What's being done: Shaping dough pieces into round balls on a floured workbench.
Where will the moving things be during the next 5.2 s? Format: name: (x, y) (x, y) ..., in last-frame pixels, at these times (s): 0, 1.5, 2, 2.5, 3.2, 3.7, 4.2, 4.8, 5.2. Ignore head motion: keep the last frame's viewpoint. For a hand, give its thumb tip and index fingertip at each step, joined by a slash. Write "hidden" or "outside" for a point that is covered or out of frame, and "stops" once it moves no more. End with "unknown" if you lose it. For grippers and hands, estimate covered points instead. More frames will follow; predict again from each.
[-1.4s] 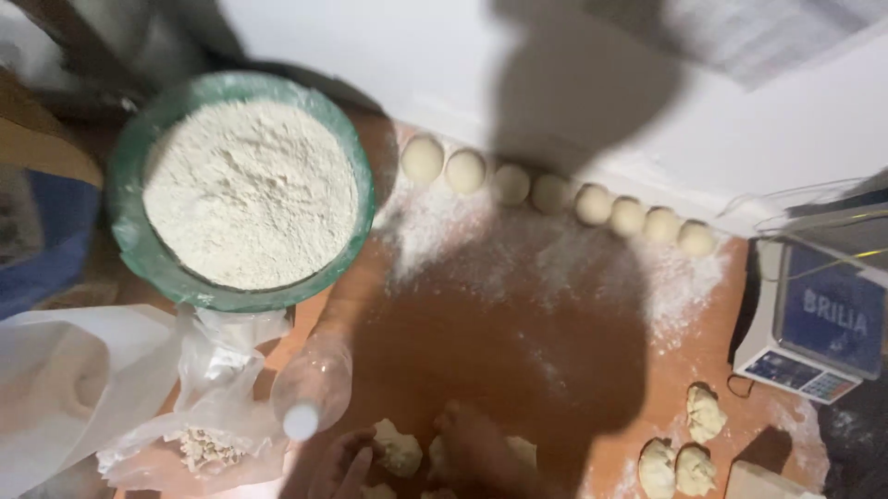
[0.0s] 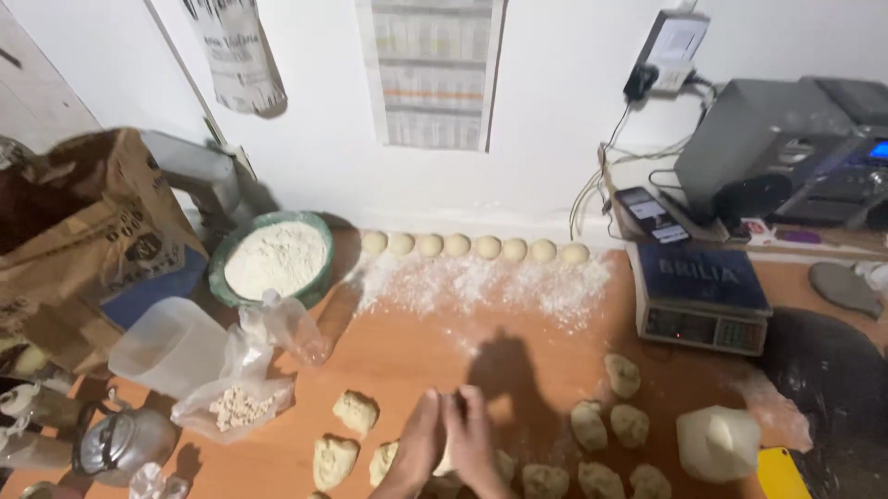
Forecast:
pale dough piece: (445, 450) (426, 445) (428, 438) (468, 436) (512, 427) (467, 435) (477, 427) (470, 421) (489, 420)
left hand: (422, 388)/(440, 392) (394, 406)/(420, 407) (389, 408)/(423, 411) (437, 392)/(461, 391) (468, 401)/(496, 388) (448, 390)/(484, 388) (444, 369)/(497, 373) (435, 356)/(483, 370) (449, 339)/(516, 330)
right hand: (453, 392)/(452, 390) (445, 393)/(438, 396) (453, 393)/(462, 383) (487, 401)/(483, 400) (541, 407)/(515, 396) (502, 429)/(484, 408) (506, 440)/(488, 389) (412, 468)/(460, 388) outside/(500, 392)

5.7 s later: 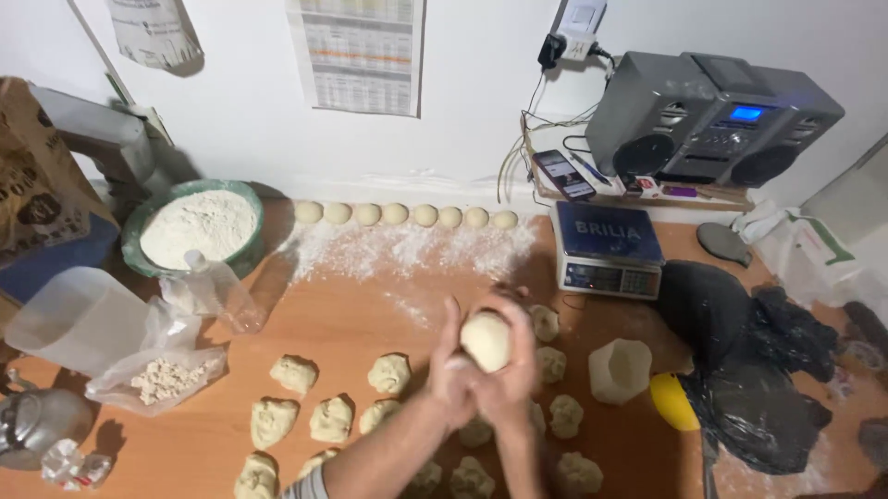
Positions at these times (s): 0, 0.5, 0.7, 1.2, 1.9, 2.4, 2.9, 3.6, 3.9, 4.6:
pale dough piece: (486, 341) (496, 347) (476, 359) (489, 349) (466, 354) (488, 345) (511, 365) (478, 378) (450, 384) (364, 385)
left hand: (432, 298)/(493, 295) (434, 294)/(498, 276) (433, 284)/(491, 274) (442, 312)/(497, 318) (416, 286)/(476, 271) (442, 289)/(502, 289) (446, 311)/(511, 291) (434, 318)/(475, 335) (403, 307)/(480, 296) (308, 298)/(385, 278)
right hand: (441, 374)/(480, 311) (459, 363)/(491, 306) (448, 394)/(473, 327) (441, 369)/(478, 310) (433, 396)/(468, 318) (449, 383)/(485, 311) (478, 392)/(512, 316) (438, 438)/(480, 335) (411, 443)/(452, 340) (322, 430)/(372, 344)

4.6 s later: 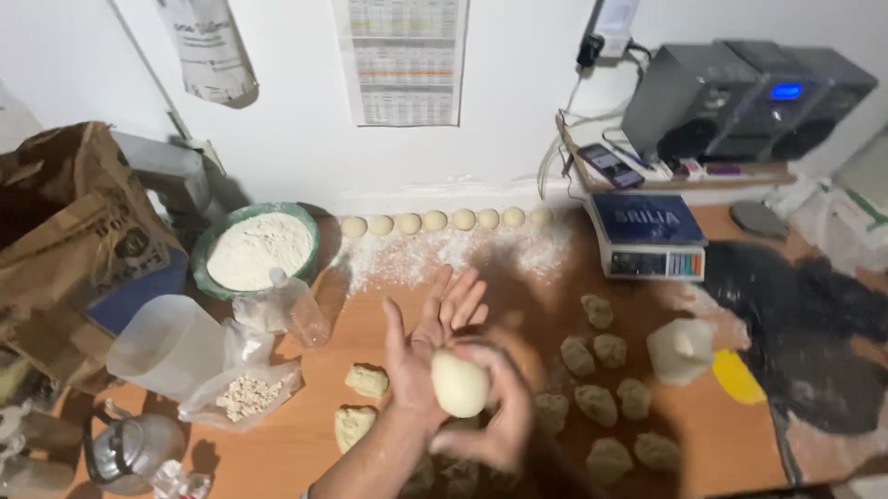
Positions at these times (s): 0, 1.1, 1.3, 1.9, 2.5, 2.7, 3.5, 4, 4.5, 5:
pale dough piece: (459, 383) (518, 362) (556, 366) (618, 362) (628, 379) (587, 382) (623, 323) (556, 361) (481, 355) (403, 305)
left hand: (391, 306)/(462, 280) (449, 320)/(511, 308) (459, 315)/(519, 291) (519, 323)/(568, 302) (510, 318)/(566, 310) (493, 315)/(551, 308) (500, 302)/(520, 294) (518, 339)/(515, 331) (473, 368)/(457, 352) (391, 333)/(403, 328)
right hand: (430, 427)/(462, 342) (476, 413)/(492, 331) (513, 398)/(529, 326) (563, 395)/(577, 321) (576, 416)/(584, 341) (548, 441)/(551, 355) (628, 313)/(590, 306) (558, 347)/(532, 345) (500, 353)/(477, 355) (412, 329)/(409, 318)

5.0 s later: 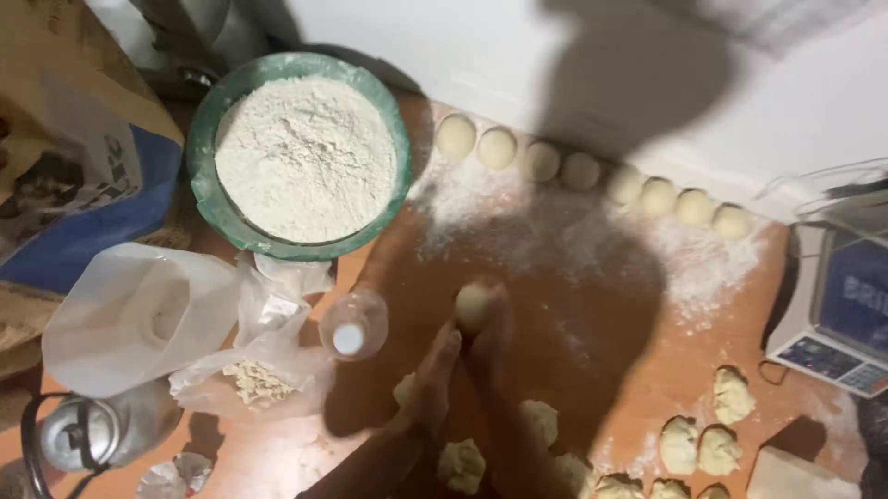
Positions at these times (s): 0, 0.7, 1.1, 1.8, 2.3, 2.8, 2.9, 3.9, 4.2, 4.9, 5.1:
pale dough piece: (473, 306) (432, 195) (433, 215) stops
pale dough piece: (407, 391) (437, 430) (438, 424) (418, 427) (543, 496) outside outside outside outside outside outside
left hand: (442, 333)/(456, 315) (439, 411)/(444, 396) (424, 413)/(429, 402) (400, 432)/(391, 412) (509, 485)/(501, 442) outside/(570, 478) outside/(569, 479) (547, 481)/(573, 481) (549, 497)/(544, 472) outside outside
right hand: (468, 323)/(467, 298) (426, 218)/(452, 191) (440, 219)/(466, 181) (404, 449)/(428, 417) (546, 434)/(513, 411) (602, 489)/(581, 454) (623, 485)/(599, 452) outside/(577, 478) outside/(546, 496) outside outside

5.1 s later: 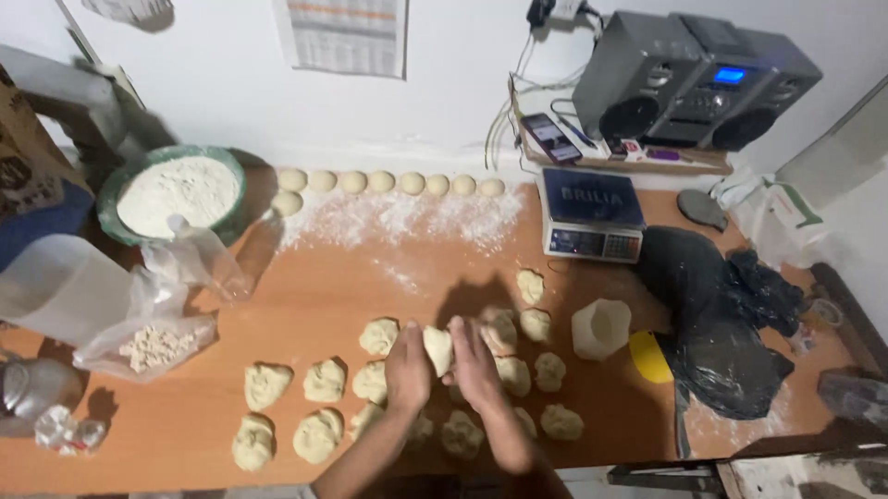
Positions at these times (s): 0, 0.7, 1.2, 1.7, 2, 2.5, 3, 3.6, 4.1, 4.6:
pale dough piece: (437, 349) (482, 346) (462, 341) (430, 317) (402, 363) (416, 356) (497, 316) (512, 309) (458, 331) (398, 336)
left hand: (419, 330)/(435, 341) (447, 319)/(459, 324) (414, 320)/(440, 323) (384, 312)/(404, 312) (386, 309)/(402, 320) (409, 327)/(433, 316) (435, 274)/(493, 261) (444, 261)/(514, 252) (398, 262)/(466, 246) (358, 283)/(409, 276)
right hand: (456, 329)/(444, 334) (499, 318)/(490, 319) (483, 318)/(466, 317) (459, 305)/(447, 304) (417, 319)/(412, 325) (421, 351)/(452, 318) (469, 314)/(509, 266) (472, 345)/(508, 272) (420, 366)/(446, 296) (357, 374)/(397, 295)

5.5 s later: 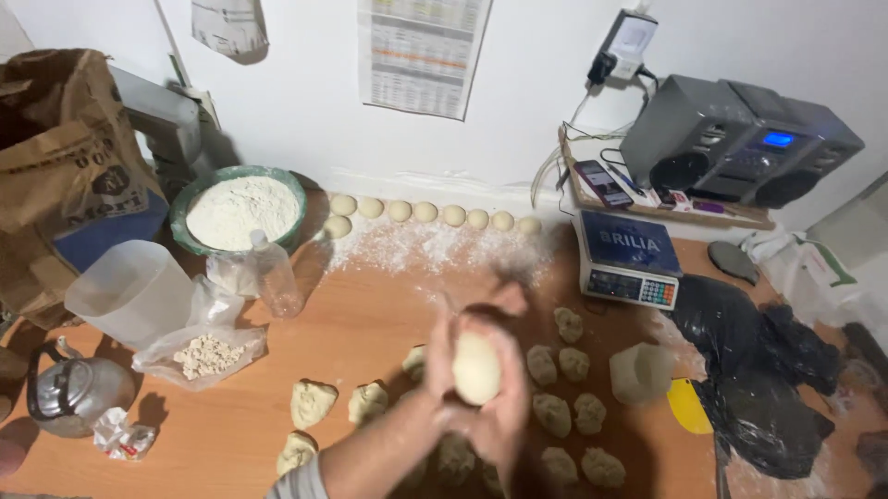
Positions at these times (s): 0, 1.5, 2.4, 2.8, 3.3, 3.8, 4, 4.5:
pale dough piece: (476, 367) (614, 386) (532, 375) (444, 386) (435, 363) (500, 315) (479, 337) (418, 305)
left hand: (435, 307)/(491, 294) (555, 327)/(610, 314) (479, 319)/(542, 307) (389, 305)/(460, 280) (381, 303)/(447, 279) (395, 281)/(418, 264) (444, 281)/(456, 272) (399, 307)/(406, 288)
right hand: (455, 405)/(491, 336) (607, 423)/(625, 352) (511, 424)/(535, 339) (412, 421)/(445, 341) (401, 388)/(429, 328) (526, 305)/(501, 293) (487, 320)/(469, 310) (448, 303)/(429, 291)

